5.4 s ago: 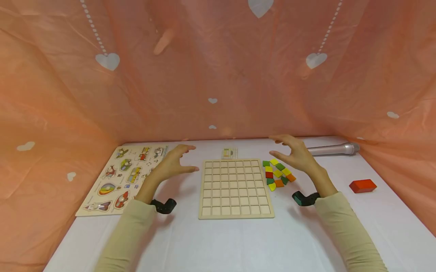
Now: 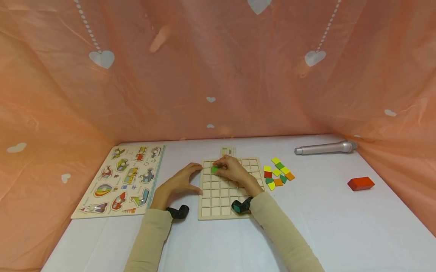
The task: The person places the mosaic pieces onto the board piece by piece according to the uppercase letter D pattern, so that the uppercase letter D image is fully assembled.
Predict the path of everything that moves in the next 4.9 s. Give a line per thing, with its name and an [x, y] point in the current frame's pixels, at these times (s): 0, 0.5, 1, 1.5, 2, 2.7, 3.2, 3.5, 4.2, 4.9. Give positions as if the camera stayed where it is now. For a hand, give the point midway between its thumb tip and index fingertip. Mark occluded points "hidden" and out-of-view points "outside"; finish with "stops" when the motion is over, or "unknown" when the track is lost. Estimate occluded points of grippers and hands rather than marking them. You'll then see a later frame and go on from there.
light green square tile: [279, 165] [279, 165] [279, 165] [279, 163] [274, 158] [225, 163] [223, 169] stops
right hand: [212, 169] [252, 154] [278, 161] [275, 165] [270, 158] [220, 164] [217, 169] [218, 170] [258, 152] [267, 159]

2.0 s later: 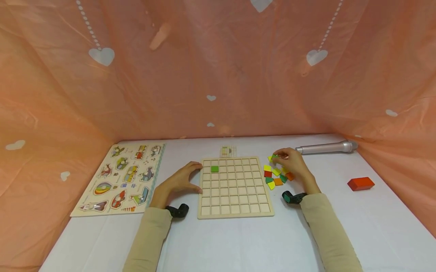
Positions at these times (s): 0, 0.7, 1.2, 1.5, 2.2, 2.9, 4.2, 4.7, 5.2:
light green square tile: [275, 157] [225, 162] [223, 168] stops
yellow corner-shaped tile: [271, 159] [271, 159] [271, 159] [271, 159] [271, 159] [271, 158] [231, 168] stops
right hand: [270, 158] [220, 163] [217, 168] [218, 169] [258, 151] [267, 158] [227, 168] [227, 168] [246, 158]

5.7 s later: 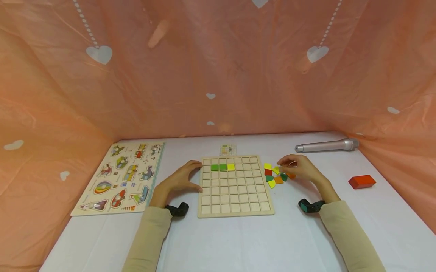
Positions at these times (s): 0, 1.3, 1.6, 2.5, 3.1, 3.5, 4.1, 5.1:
dark green corner-shaped tile: [283, 177] [283, 174] [283, 173] [279, 165] [240, 167] [240, 171] stops
right hand: [277, 167] [280, 175] [279, 174] [275, 168] [236, 168] [235, 173] [235, 175] [268, 169]

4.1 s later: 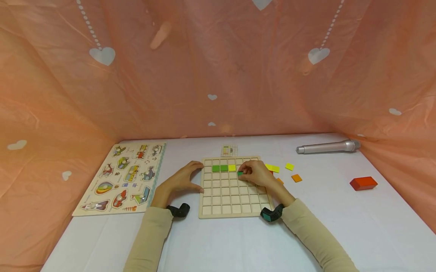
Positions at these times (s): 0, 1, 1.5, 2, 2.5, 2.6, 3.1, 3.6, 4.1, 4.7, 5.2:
red square tile: [269, 173] [269, 173] [269, 174] [270, 173] [252, 167] [246, 171] [243, 181] stops
right hand: [236, 176] [269, 171] [267, 174] [269, 174] [250, 170] [244, 172] [239, 182] [239, 183] [266, 171] [269, 179] [266, 181]

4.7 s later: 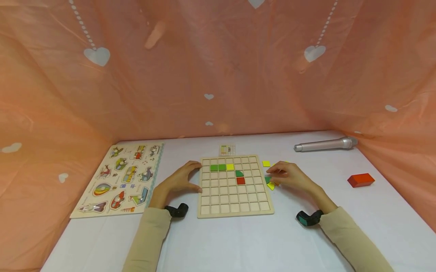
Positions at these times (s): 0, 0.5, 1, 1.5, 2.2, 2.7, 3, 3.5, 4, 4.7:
dark green corner-shaped tile: [268, 180] [269, 178] [271, 173] [258, 172] [241, 188] stops
yellow quarter-circle tile: [271, 186] [271, 186] [271, 186] [271, 186] [271, 186] [271, 186] [271, 186] [271, 186] [271, 184] [256, 180]
right hand: [267, 177] [264, 179] [266, 173] [254, 174] [236, 188] [237, 189] [248, 178] [282, 174] [266, 185] [252, 182]

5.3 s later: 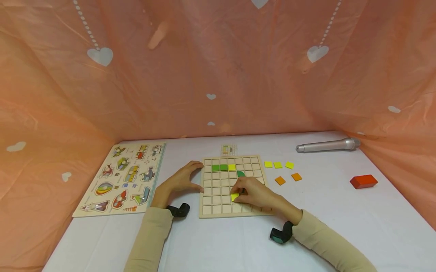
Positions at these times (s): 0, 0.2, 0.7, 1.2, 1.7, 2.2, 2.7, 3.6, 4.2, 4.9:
orange square tile: [280, 181] [280, 181] [280, 181] [280, 181] [280, 181] [279, 181] [244, 181] [226, 199] stops
right hand: [230, 199] [230, 199] [231, 199] [239, 186] [276, 179] [273, 181] [240, 182] [221, 201] [247, 179] [291, 180]

